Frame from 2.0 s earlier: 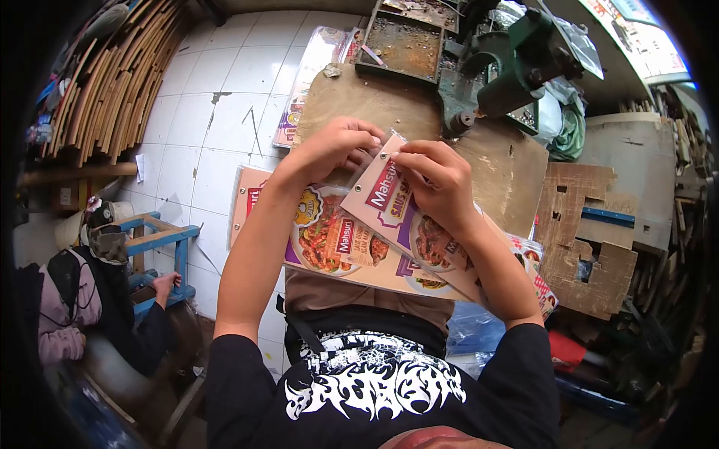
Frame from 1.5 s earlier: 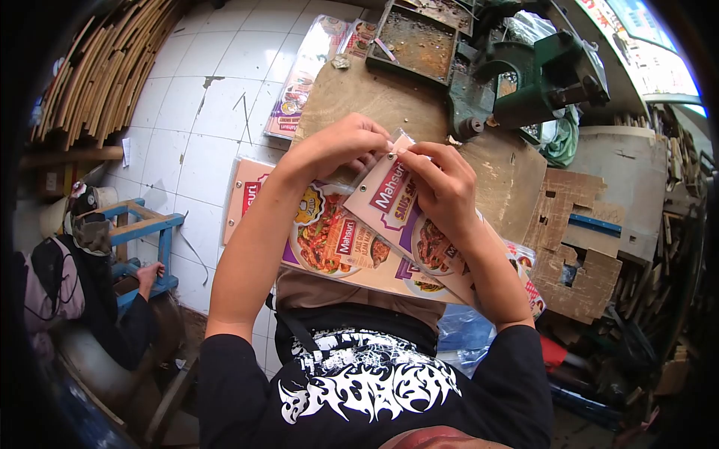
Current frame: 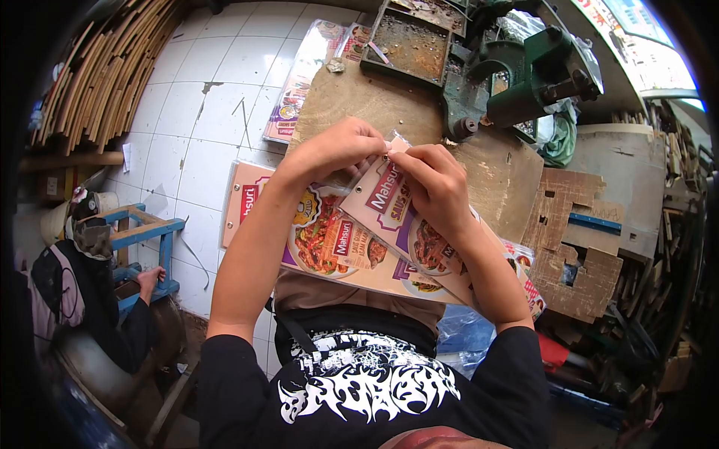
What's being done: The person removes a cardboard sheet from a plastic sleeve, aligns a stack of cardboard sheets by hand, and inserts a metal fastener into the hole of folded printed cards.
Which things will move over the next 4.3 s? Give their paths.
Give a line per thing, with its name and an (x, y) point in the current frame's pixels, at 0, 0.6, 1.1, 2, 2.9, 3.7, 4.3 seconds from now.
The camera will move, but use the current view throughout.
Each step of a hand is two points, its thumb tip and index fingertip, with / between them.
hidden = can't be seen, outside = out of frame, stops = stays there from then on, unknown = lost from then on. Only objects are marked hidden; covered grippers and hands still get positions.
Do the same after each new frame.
left hand: (391, 148)/(386, 161) (395, 140)/(384, 162) (396, 130)/(390, 156) (392, 125)/(391, 144) (397, 131)/(393, 146) (397, 128)/(394, 146) (396, 125)/(394, 141)
right hand: (407, 173)/(397, 155) (403, 171)/(401, 154) (404, 183)/(388, 162) (409, 188)/(393, 170) (403, 183)/(390, 161) (404, 185)/(391, 162) (401, 183)/(397, 164)

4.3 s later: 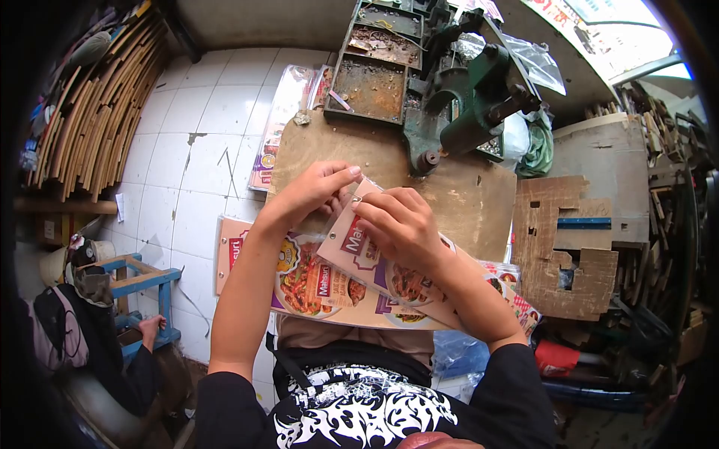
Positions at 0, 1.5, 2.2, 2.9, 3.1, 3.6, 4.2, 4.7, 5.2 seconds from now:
left hand: (358, 170)/(359, 185) (358, 184)/(359, 194) (359, 184)/(358, 195) (357, 186)/(356, 198) (359, 189)/(356, 198) (357, 189)/(358, 188) (357, 190)/(357, 190) (358, 190)/(352, 195) (353, 194)/(354, 192)

